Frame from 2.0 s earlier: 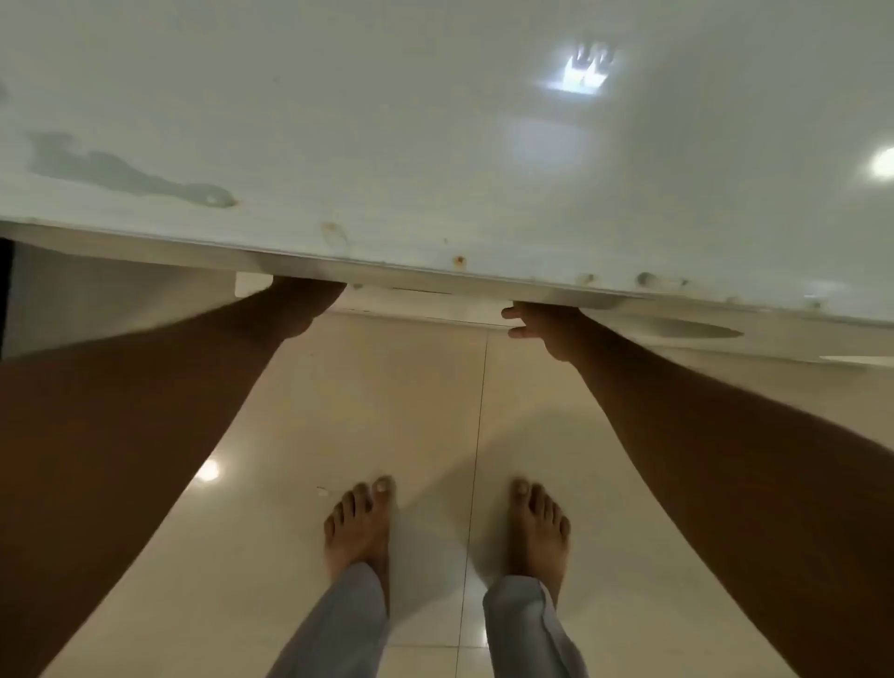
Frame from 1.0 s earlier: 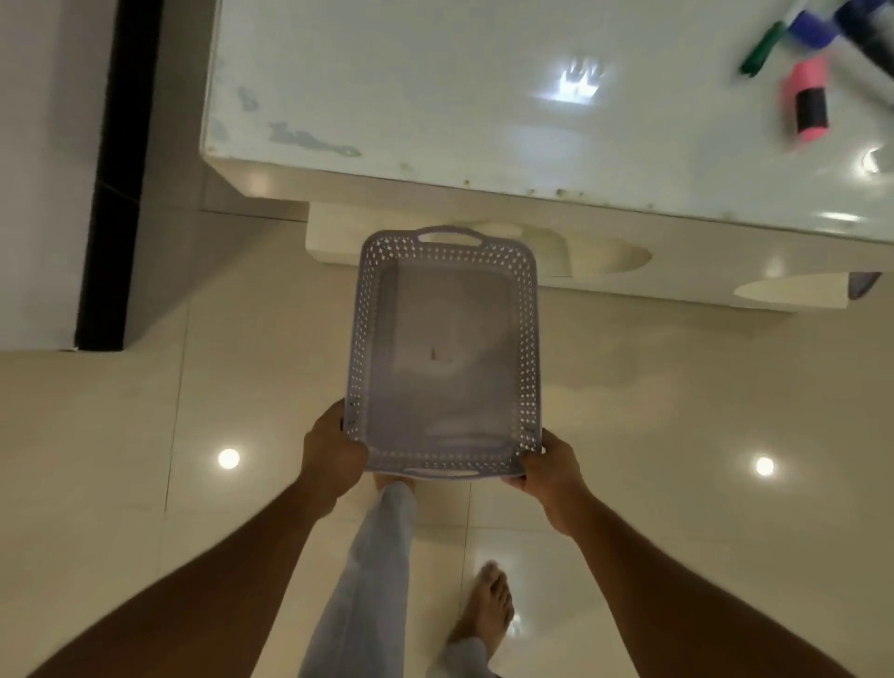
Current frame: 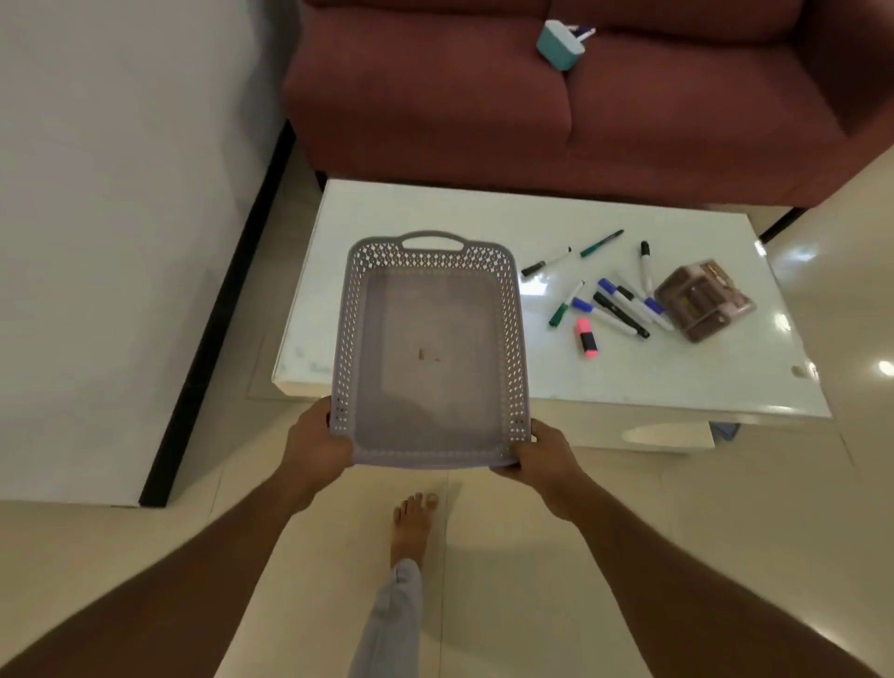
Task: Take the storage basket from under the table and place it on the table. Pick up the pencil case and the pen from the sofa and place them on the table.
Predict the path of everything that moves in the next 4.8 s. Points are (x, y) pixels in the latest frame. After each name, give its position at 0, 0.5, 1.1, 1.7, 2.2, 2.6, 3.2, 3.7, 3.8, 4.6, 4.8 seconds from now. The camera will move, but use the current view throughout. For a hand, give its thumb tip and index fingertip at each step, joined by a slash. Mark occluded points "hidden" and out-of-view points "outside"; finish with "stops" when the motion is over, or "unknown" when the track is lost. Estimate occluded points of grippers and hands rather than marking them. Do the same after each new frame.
gray perforated storage basket: (430, 352) (429, 278) (419, 270) stops
left hand: (352, 449)/(363, 412) (369, 312)/(374, 293) (383, 312)/(356, 317) (819, 365)/(780, 370) outside outside outside outside outside outside (584, 7)/(572, 22)
right hand: (505, 450)/(498, 429) (475, 327)/(470, 321) (504, 328)/(513, 335) (882, 388)/(874, 379) outside outside outside outside outside outside outside

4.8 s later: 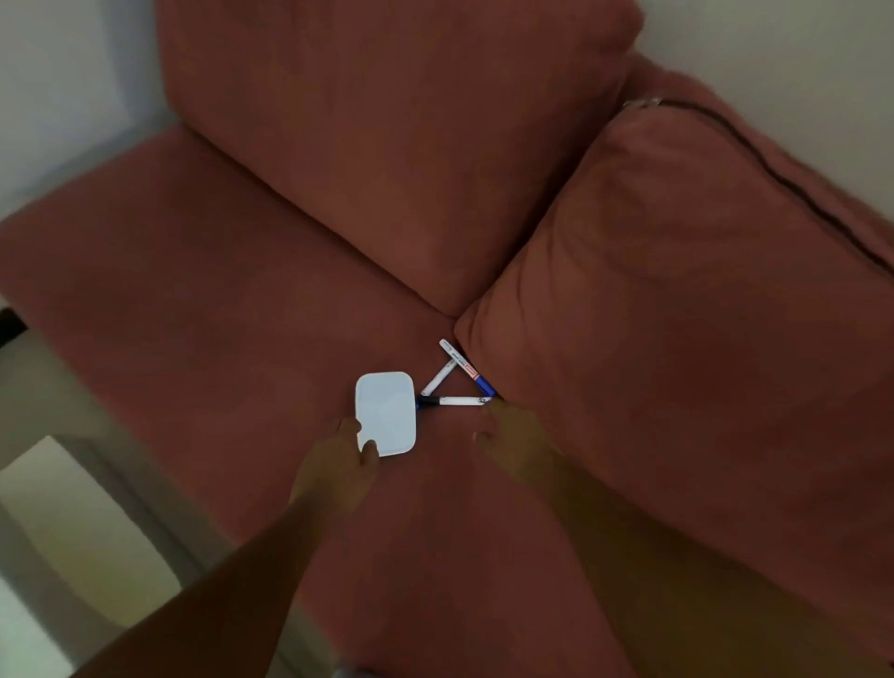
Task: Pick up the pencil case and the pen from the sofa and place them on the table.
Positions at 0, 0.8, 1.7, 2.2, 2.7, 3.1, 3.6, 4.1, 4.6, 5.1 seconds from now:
teal pencil case with white lid: (386, 412) (379, 412) (381, 415) (377, 419) (348, 655) outside hidden hidden hidden hidden
bunch of three markers: (457, 382) (437, 381) (444, 407) (434, 422) (466, 563) outside outside outside outside outside
left hand: (369, 438)/(359, 431) (389, 404)/(367, 396) (391, 414)/(366, 397) (390, 415)/(369, 402) (361, 645)/(343, 605) outside unknown
right hand: (476, 434)/(483, 412) (445, 371)/(439, 360) (451, 392)/(457, 394) (442, 427)/(444, 420) (443, 590)/(436, 599) outside outside outside outside outside

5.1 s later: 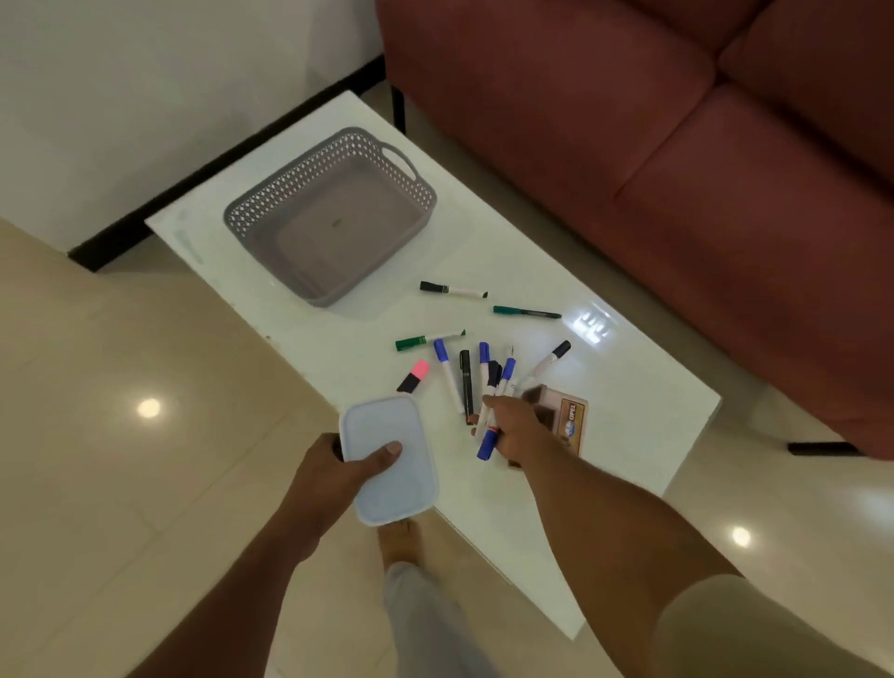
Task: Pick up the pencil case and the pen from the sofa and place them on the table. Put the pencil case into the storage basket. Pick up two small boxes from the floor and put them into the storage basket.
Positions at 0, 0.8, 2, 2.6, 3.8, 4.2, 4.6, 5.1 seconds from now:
teal pencil case with white lid: (388, 459) (225, 310) (346, 160) (356, 163) (349, 157) stops
bunch of three markers: (493, 410) (469, 382) stops
left hand: (406, 449)/(394, 442) (233, 299)/(241, 313) (324, 151)/(329, 155) (332, 159)/(337, 164) (315, 169)/(303, 179) (358, 271)/(345, 284) (418, 555)/(414, 529) (671, 672)/(654, 659)
right hand: (480, 399)/(482, 405) (410, 403)/(431, 392) (361, 165)/(370, 176) (369, 169)/(380, 174) (344, 173)/(372, 183) (379, 286)/(409, 294) (456, 631)/(495, 629) outside

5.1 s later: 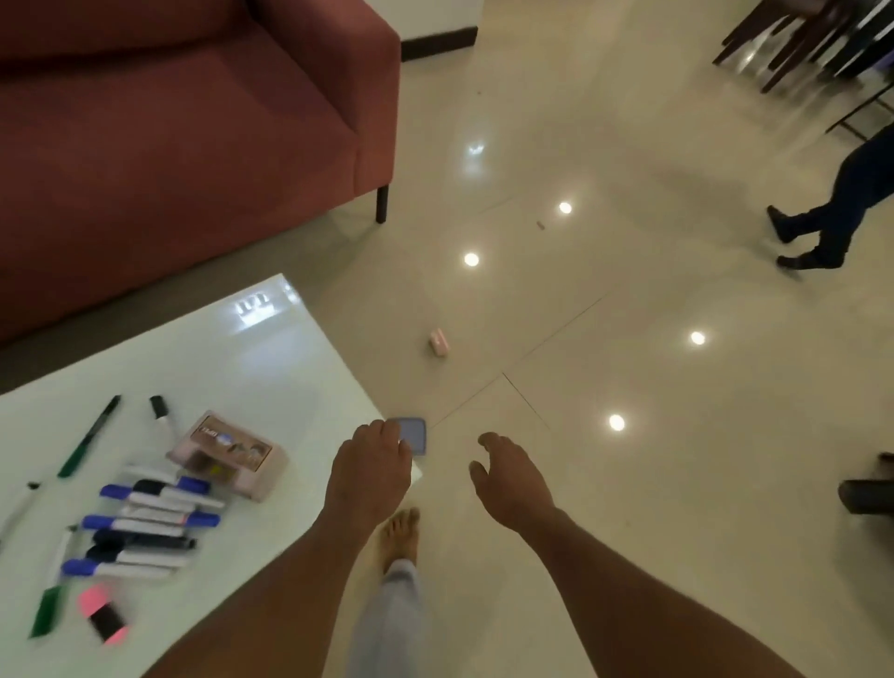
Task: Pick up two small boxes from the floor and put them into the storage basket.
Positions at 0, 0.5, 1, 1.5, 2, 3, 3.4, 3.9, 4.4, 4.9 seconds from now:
small square blue box: (409, 435) (409, 435) (409, 435) (409, 435) (413, 409) (429, 434) (258, 583) outside outside outside
small pink box: (439, 343) (439, 343) (439, 343) (437, 348) (435, 343) (446, 381) (305, 497) outside outside outside
left hand: (395, 446)/(389, 453) (419, 336)/(420, 346) (424, 377)/(431, 376) (416, 427)/(405, 454) (423, 405)/(417, 416) (440, 436)/(426, 436) (272, 583)/(262, 577) outside outside outside
right hand: (475, 459)/(480, 436) (471, 334)/(467, 327) (455, 322)/(452, 323) (438, 362)/(446, 358) (435, 358)/(441, 343) (447, 389)/(434, 387) (298, 515)/(291, 506) outside outside outside

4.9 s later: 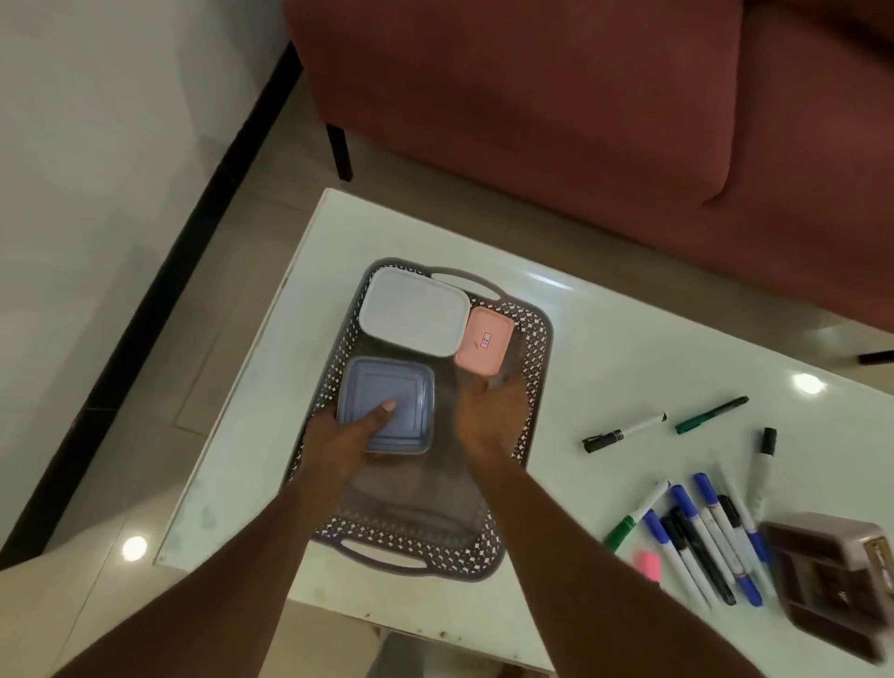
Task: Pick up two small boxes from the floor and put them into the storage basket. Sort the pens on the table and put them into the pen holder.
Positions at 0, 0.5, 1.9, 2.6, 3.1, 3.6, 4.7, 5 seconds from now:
small square blue box: (387, 405) (379, 389) hidden hidden hidden hidden hidden hidden
pinkish-brown pen holder: (831, 580) (831, 580) (831, 580) outside outside outside stops
white marker with black cap: (761, 472) (761, 472) (761, 472) (761, 472) (761, 472) (761, 472) outside outside
white marker with blue cap: (745, 514) (745, 514) (745, 514) (745, 514) (745, 514) (745, 514) (745, 514) (797, 517)
left hand: (398, 402)/(377, 403) (372, 406)/(362, 413) (820, 592)/(796, 600) (855, 612)/(841, 603) (867, 594)/(835, 560) (818, 558)/(803, 562) (735, 499)/(744, 485) (763, 510)/(768, 498)
right hand: (482, 375)/(505, 359) (411, 412)/(416, 402) outside outside outside outside outside outside

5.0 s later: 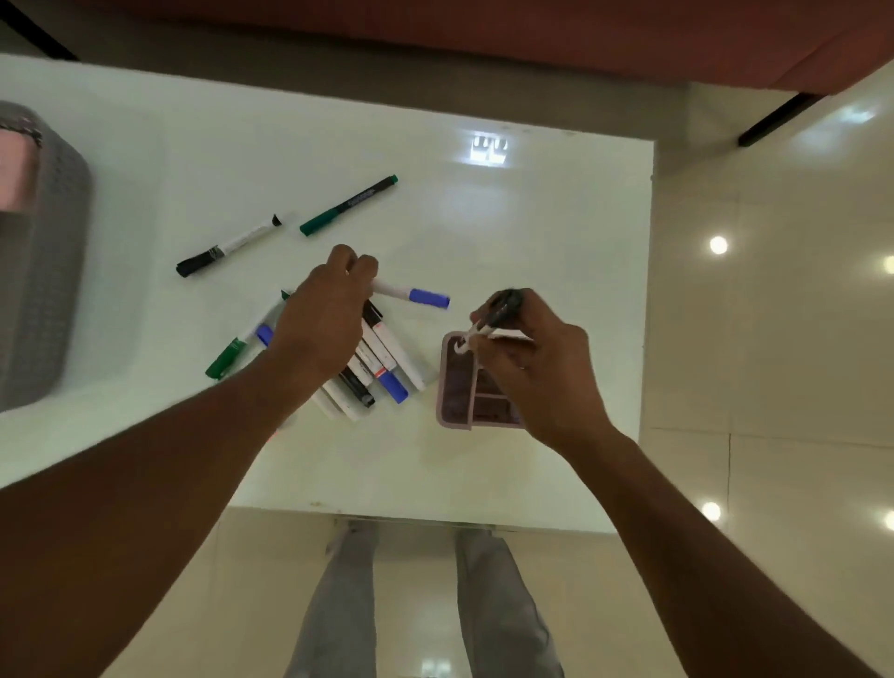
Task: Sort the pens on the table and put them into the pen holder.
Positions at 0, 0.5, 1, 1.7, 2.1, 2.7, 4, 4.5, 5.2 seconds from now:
white marker with black cap: (489, 320) (458, 336) stops
white marker with blue cap: (405, 292) (418, 360) (477, 351) (469, 345) stops
white marker with black cap: (394, 347) (394, 347) (394, 347) (394, 347) (394, 347) (370, 315) (453, 344) (445, 348) (445, 348)
white marker with blue cap: (376, 344) (376, 344) (376, 344) (376, 344) (376, 344) (376, 344) (376, 344) (342, 307) (481, 362)
left hand: (352, 291)/(365, 277) (430, 390)/(432, 368) (463, 375)/(463, 359) (463, 366)/(447, 341) (431, 393)/(410, 371) (327, 362)/(332, 353) (421, 377)/(433, 353) (357, 367)/(365, 359) (382, 381)/(403, 343)
right hand: (475, 336)/(484, 315) (480, 352)/(478, 321) (459, 361)/(460, 332) (473, 373)/(492, 318) (465, 376)/(479, 381) (363, 342)/(381, 319) (461, 374)/(479, 347) (355, 340)/(349, 311) (446, 386)/(460, 369)

